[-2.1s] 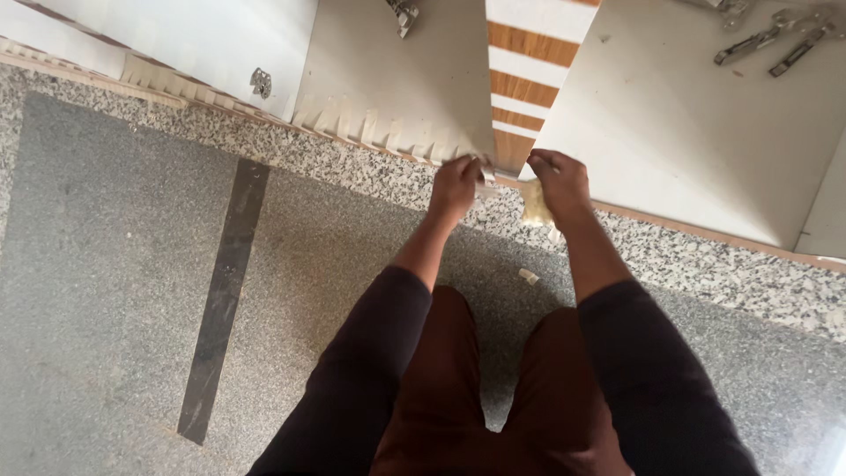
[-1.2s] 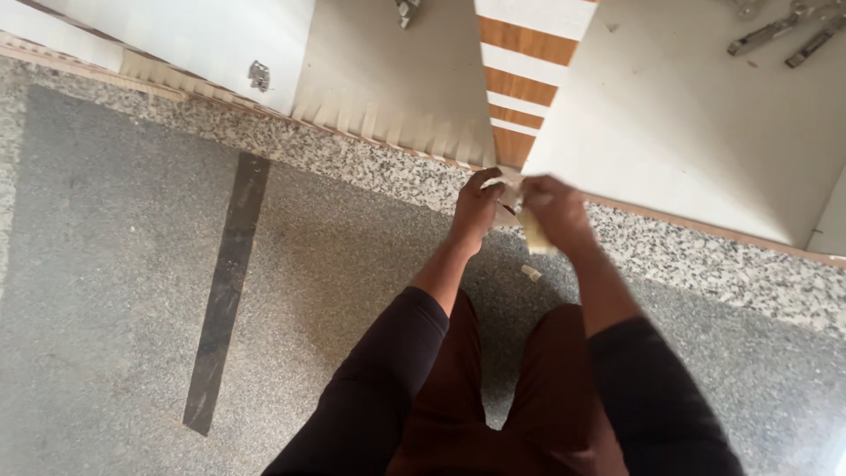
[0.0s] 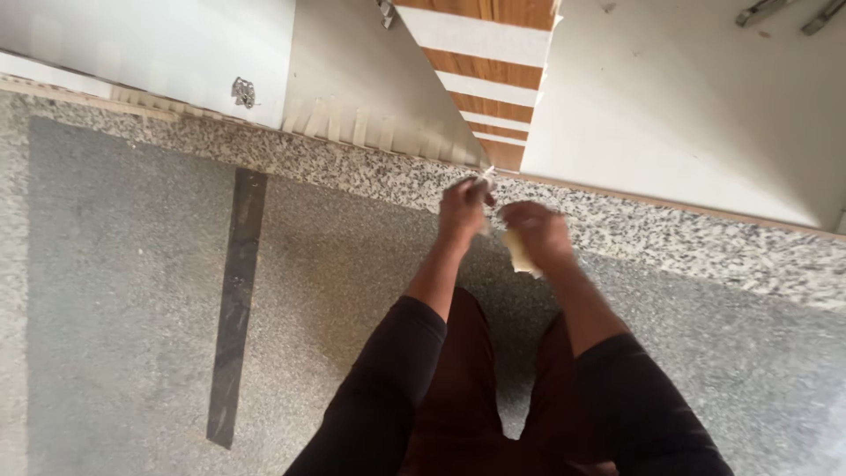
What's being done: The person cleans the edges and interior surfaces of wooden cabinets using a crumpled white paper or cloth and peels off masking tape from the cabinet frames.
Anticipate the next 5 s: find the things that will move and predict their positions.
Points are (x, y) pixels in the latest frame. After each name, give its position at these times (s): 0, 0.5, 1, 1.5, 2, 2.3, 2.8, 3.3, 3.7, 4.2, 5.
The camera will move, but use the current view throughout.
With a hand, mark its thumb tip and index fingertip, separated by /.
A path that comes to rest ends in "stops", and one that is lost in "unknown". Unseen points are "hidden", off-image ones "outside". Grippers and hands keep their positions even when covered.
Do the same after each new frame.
crumpled wad of masking tape: (520, 251) (538, 188) (538, 193) (541, 237) (517, 242) (512, 261) (547, 254) (583, 250) (668, 215) (718, 272) outside
left hand: (488, 179)/(491, 189) (425, 141)/(433, 136) (454, 188)/(450, 170) (503, 190)/(503, 177) (521, 177)/(521, 189) (525, 172)/(518, 177) (458, 122)/(448, 120) (555, 205)/(543, 198) (569, 233)/(566, 162) (598, 301)/(597, 171) unknown
right hand: (513, 213)/(505, 212) (538, 150)/(537, 148) (536, 152)/(535, 154) (545, 193)/(543, 192) (534, 194)/(532, 193) (524, 206)/(520, 198) (554, 203)/(540, 206) (607, 181)/(571, 175) (686, 151)/(650, 145) (740, 229)/(687, 201) outside

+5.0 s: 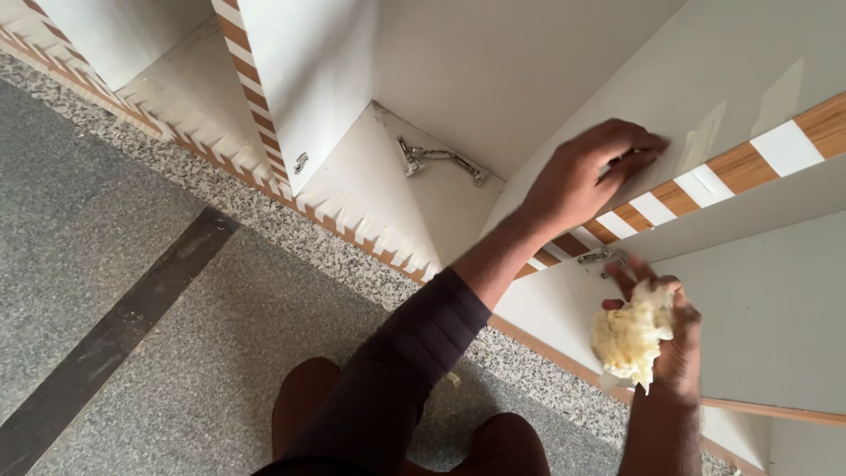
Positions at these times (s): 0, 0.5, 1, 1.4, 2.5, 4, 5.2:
crumpled wad of masking tape: (631, 336) (606, 295) (640, 324) (622, 328) (622, 299) (709, 227) (722, 265)
left hand: (646, 161)/(657, 145) (611, 253)/(602, 226) (626, 137)/(642, 122) (660, 142)/(662, 143) (636, 141)/(637, 128) (692, 87)/(709, 75) outside
right hand: (697, 300)/(652, 300) (621, 223)/(624, 211) (710, 288)/(686, 301) (672, 282)/(659, 270) (704, 261)/(646, 258) (826, 175)/(774, 169) (787, 228)/(840, 204)

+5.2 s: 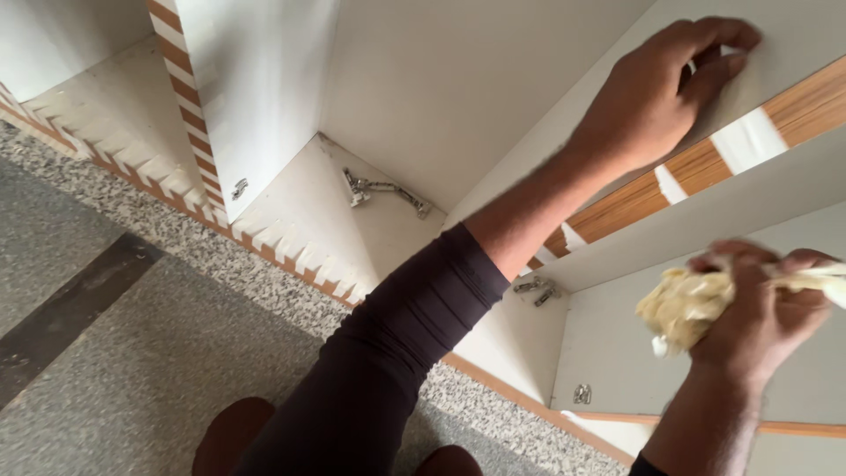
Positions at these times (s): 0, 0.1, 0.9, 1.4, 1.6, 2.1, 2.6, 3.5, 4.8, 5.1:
crumpled wad of masking tape: (685, 305) (680, 318) (697, 259) (718, 223) (686, 227) (635, 183) (633, 179) (587, 199) (376, 204) (528, 277)
left hand: (728, 65)/(743, 41) (739, 71)/(747, 62) (712, 219)/(706, 202) (675, 158)/(681, 129) (648, 153)/(659, 114) (571, 129)/(588, 92) (561, 123)/(578, 91) (553, 146)/(559, 98) (476, 163)/(477, 136) (482, 176)/(491, 155)
right hand: (739, 272)/(782, 251) (730, 281)/(775, 248) (698, 205)/(779, 182) (829, 180)/(808, 174) (768, 170)/(804, 153) (707, 77)/(699, 70) (690, 90)/(680, 88) (631, 140)/(651, 127) (361, 187)/(365, 136) (570, 226)/(569, 218)

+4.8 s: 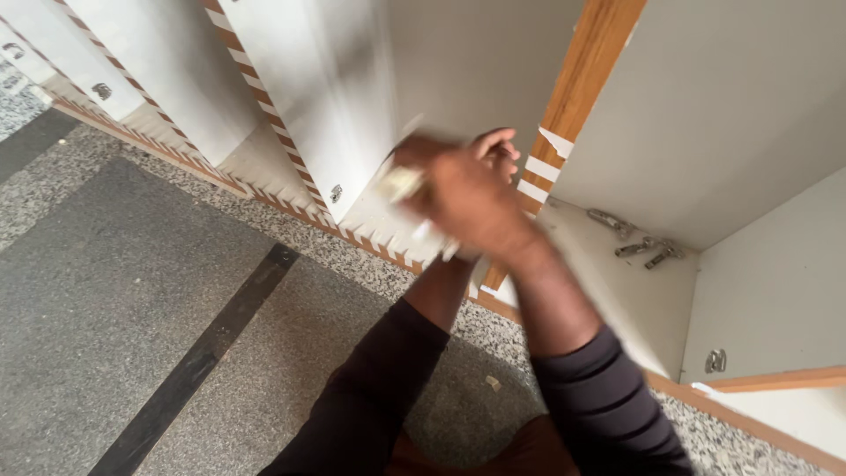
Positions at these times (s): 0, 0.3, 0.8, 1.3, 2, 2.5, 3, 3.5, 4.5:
crumpled wad of masking tape: (420, 209) (583, 246) (572, 214) (580, 206) (573, 244) (576, 227) (571, 230) (563, 255) (570, 253)
left hand: (515, 160)/(511, 138) (520, 169)/(524, 149) (520, 178)/(525, 158) (514, 195)/(521, 177) (558, 166)/(555, 159) (508, 95)/(525, 108) (502, 173)/(514, 173) (559, 181)/(553, 185) (506, 208)/(522, 207)
right hand: (405, 199)/(401, 163) (611, 186)/(610, 179) (595, 148)/(591, 148) (589, 141)/(585, 143) (585, 183)/(578, 180) (595, 169)/(591, 161) (577, 178)/(574, 179) (586, 215)/(579, 204) (583, 195)/(582, 187)

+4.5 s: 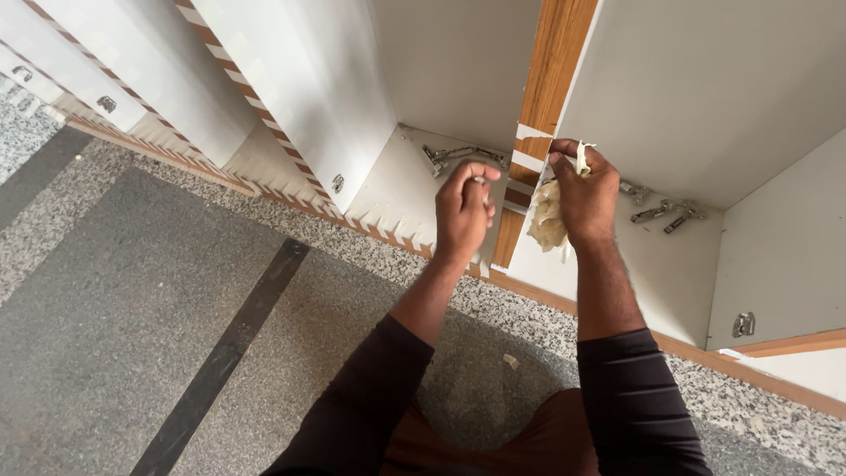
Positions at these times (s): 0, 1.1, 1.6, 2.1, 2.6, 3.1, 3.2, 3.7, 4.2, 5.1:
crumpled wad of masking tape: (549, 216) (538, 258) (537, 232) (524, 284) (543, 257) (549, 293) (550, 308) (535, 321) (514, 307) (521, 247)
left hand: (479, 178)/(496, 175) (525, 175)/(523, 184) (481, 129)/(490, 147) (459, 163)/(472, 173) (486, 151)/(478, 142) (488, 207)/(496, 209) (510, 228)/(516, 233) (553, 243)/(547, 245) (497, 201)/(489, 203) (521, 173)/(546, 175)
right hand: (555, 154)/(554, 146) (539, 213)/(536, 204) (537, 180)/(538, 174) (521, 235)/(516, 235) (547, 204)/(547, 200) (558, 244)/(553, 247) (558, 255)/(551, 258) (554, 265)/(547, 263) (535, 255)/(526, 253) (521, 195)/(544, 161)

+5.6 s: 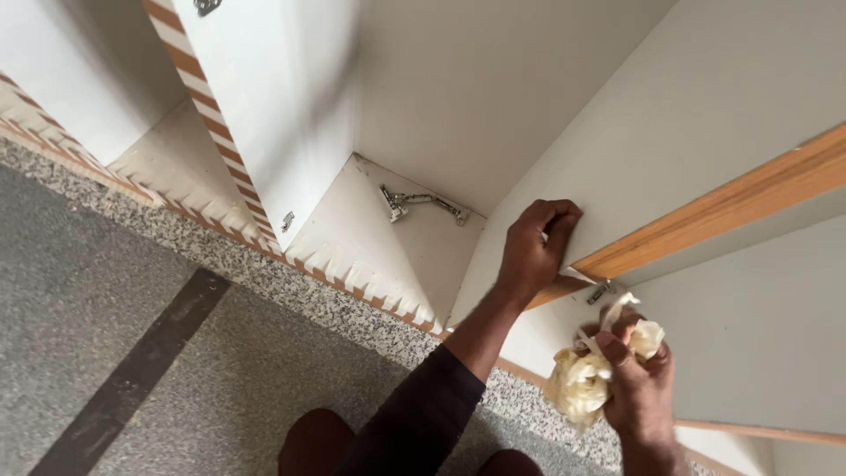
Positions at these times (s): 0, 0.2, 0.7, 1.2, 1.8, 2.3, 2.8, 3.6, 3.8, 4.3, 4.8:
crumpled wad of masking tape: (582, 382) (607, 373) (593, 334) (562, 318) (553, 372) (795, 239) (744, 244) outside (821, 220) outside outside
left hand: (571, 218)/(574, 213) (569, 227)/(577, 222) (535, 254)/(535, 253) (569, 244)/(565, 240) (773, 61)/(782, 51) (733, 241)/(708, 246) outside outside outside outside outside
right hand: (607, 343)/(609, 329) (629, 331)/(642, 300) (597, 317)/(606, 284) (562, 285)/(561, 270) (544, 346)/(547, 331) (732, 212)/(808, 167) outside outside outside outside outside

